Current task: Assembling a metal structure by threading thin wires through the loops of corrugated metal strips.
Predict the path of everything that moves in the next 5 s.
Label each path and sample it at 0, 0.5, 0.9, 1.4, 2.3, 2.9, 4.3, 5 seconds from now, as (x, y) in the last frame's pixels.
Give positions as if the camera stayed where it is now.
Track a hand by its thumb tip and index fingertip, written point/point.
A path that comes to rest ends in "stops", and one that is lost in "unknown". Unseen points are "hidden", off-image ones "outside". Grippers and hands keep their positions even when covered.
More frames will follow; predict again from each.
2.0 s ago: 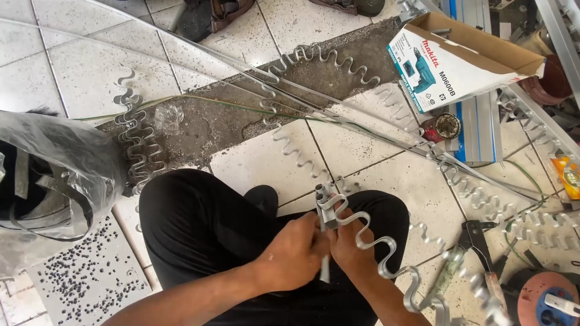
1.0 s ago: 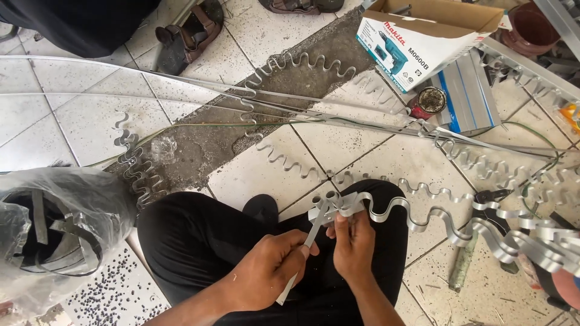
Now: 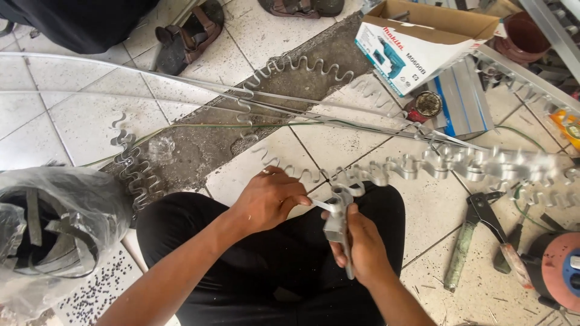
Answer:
long corrugated metal strip: (417, 166) (410, 157) (420, 183) (404, 165) (387, 266) (410, 219) (395, 165) (430, 188)
metal bending jig with two pegs: (337, 225) (330, 226) (331, 234) (328, 219) (299, 220) (309, 220) (305, 229) (292, 228)
left hand: (305, 198)/(301, 202) (301, 209)/(297, 213) (305, 219)/(295, 225) (281, 233)/(285, 241) (282, 229)/(294, 238) (281, 231)/(290, 240) (297, 228)/(276, 217) (280, 226)/(279, 232)
right hand: (356, 206)/(321, 219) (334, 235)/(328, 212) (342, 239)/(325, 223) (330, 227)/(328, 213) (318, 236)/(309, 222) (328, 208)/(318, 218) (317, 213)/(302, 230) (312, 220)/(298, 235)

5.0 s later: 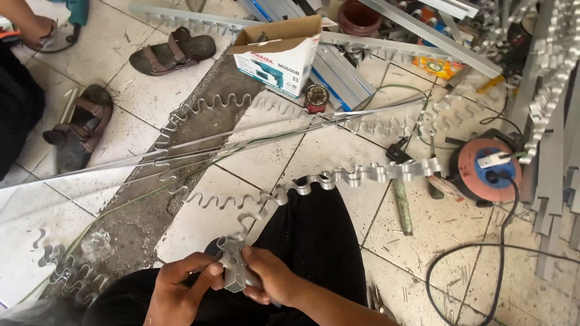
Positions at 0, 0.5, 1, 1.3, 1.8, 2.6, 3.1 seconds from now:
long corrugated metal strip: (335, 177) (343, 227) (287, 297) (276, 317) (153, 139) (168, 171) outside
metal bending jig with two pegs: (234, 264) (228, 278) (293, 279) (328, 280) (373, 281) stops
left hand: (220, 268)/(222, 274) (186, 284)/(193, 273) (89, 223)/(98, 236) (22, 233)/(48, 246) outside unknown
right hand: (247, 249)/(241, 269) (252, 289)/(250, 293) (393, 307)/(399, 292) (366, 266)/(380, 244) (396, 102)/(393, 84) (321, 167)/(326, 158) (54, 281)/(84, 265)

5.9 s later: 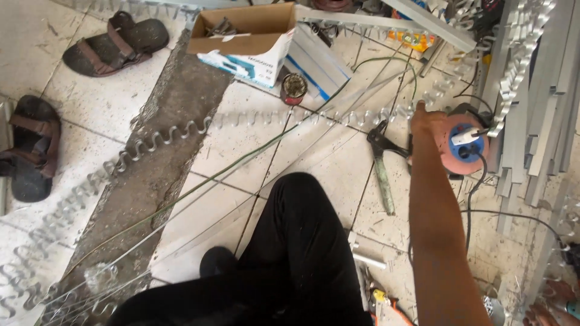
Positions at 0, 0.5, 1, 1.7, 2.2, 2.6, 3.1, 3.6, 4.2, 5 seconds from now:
long corrugated metal strip: (213, 122) (237, 129) (255, 151) (250, 191) (200, 295) outside outside outside outside outside
right hand: (421, 100)/(443, 115) (412, 94)/(436, 101) (449, 117)/(433, 122) (454, 228)/(434, 222) (380, 250)/(363, 248) (365, 251)/(361, 254) (376, 205)/(371, 202) (392, 223)/(395, 221) (357, 219)/(353, 207) (356, 227)/(345, 223)

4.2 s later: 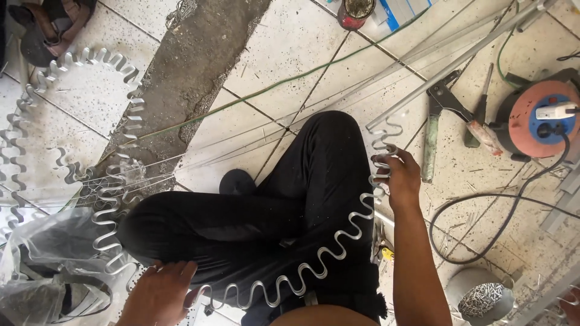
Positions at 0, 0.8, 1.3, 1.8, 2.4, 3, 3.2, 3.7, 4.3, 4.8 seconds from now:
long corrugated metal strip: (236, 294) (315, 266) (320, 260) (325, 257) (326, 255) (318, 252) (318, 247) (251, 217) (253, 224) (242, 239)
straight aluminium tube: (453, 67) (453, 67) (453, 67) (453, 67) (463, 66) (451, 73) (435, 68) (445, 65) (449, 29) (449, 29)
left hand: (191, 289)/(187, 269) (402, 153)/(393, 158) (382, 142)/(380, 143) (382, 144)/(385, 144) (373, 129)/(378, 131) (335, 132)/(342, 128) (315, 128)/(323, 125) (291, 128)/(296, 135) (288, 147)/(301, 142) (281, 144)/(284, 144)
right hand: (389, 159)/(388, 146) (386, 165)/(374, 160) (407, 126)/(396, 98) (409, 117)/(405, 106) (398, 96)/(419, 92) (377, 81)/(395, 86) (357, 97)/(368, 80) (385, 100)/(375, 90) (315, 168)/(324, 118) (296, 135)/(293, 126)

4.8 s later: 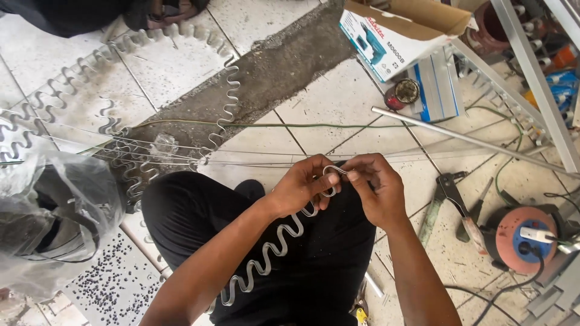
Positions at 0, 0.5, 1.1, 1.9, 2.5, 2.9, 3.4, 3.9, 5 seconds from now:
long corrugated metal strip: (272, 249) (256, 296) (256, 270) (293, 267) (275, 254) (288, 252) (282, 249) (276, 250) (274, 257)
left hand: (334, 176)/(334, 177) (335, 223)/(335, 201) (324, 204)/(320, 200) (323, 181)/(326, 179) (309, 155)/(313, 157) (314, 179)/(318, 177) (318, 169)/(320, 176) (313, 174)/(310, 166) (320, 188)/(317, 186)
right hand: (350, 172)/(349, 164) (351, 182)/(340, 188) (350, 187)/(340, 176) (336, 140)/(334, 149) (307, 177)/(299, 180) (350, 146)/(340, 144) (336, 175)/(316, 167) (321, 180)/(308, 187) (327, 202)/(321, 189)

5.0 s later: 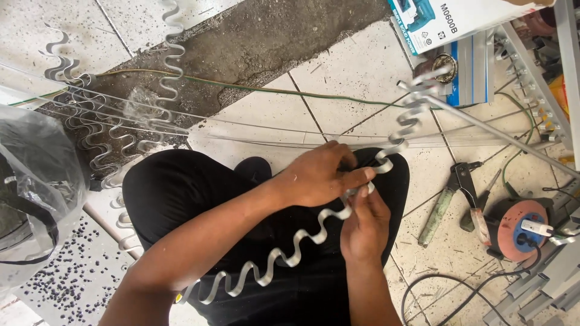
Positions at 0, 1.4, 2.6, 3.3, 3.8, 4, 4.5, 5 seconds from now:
long corrugated metal strip: (299, 245) (320, 255) (257, 182) (336, 185) (297, 164) (309, 149) (320, 129) (303, 138)
left hand: (369, 177)/(352, 172) (376, 197)/(355, 195) (297, 137)/(300, 147) (319, 185)/(325, 186) (433, 193)/(427, 203) (439, 191)/(425, 189) (413, 169)/(405, 158) (417, 171)/(404, 163)
right hand: (362, 190)/(354, 175) (426, 193)/(402, 178) (385, 223)/(370, 213) (381, 221)/(365, 213) (403, 218)/(385, 190) (408, 197)/(405, 185) (446, 171)/(434, 156) (370, 180)/(369, 164)

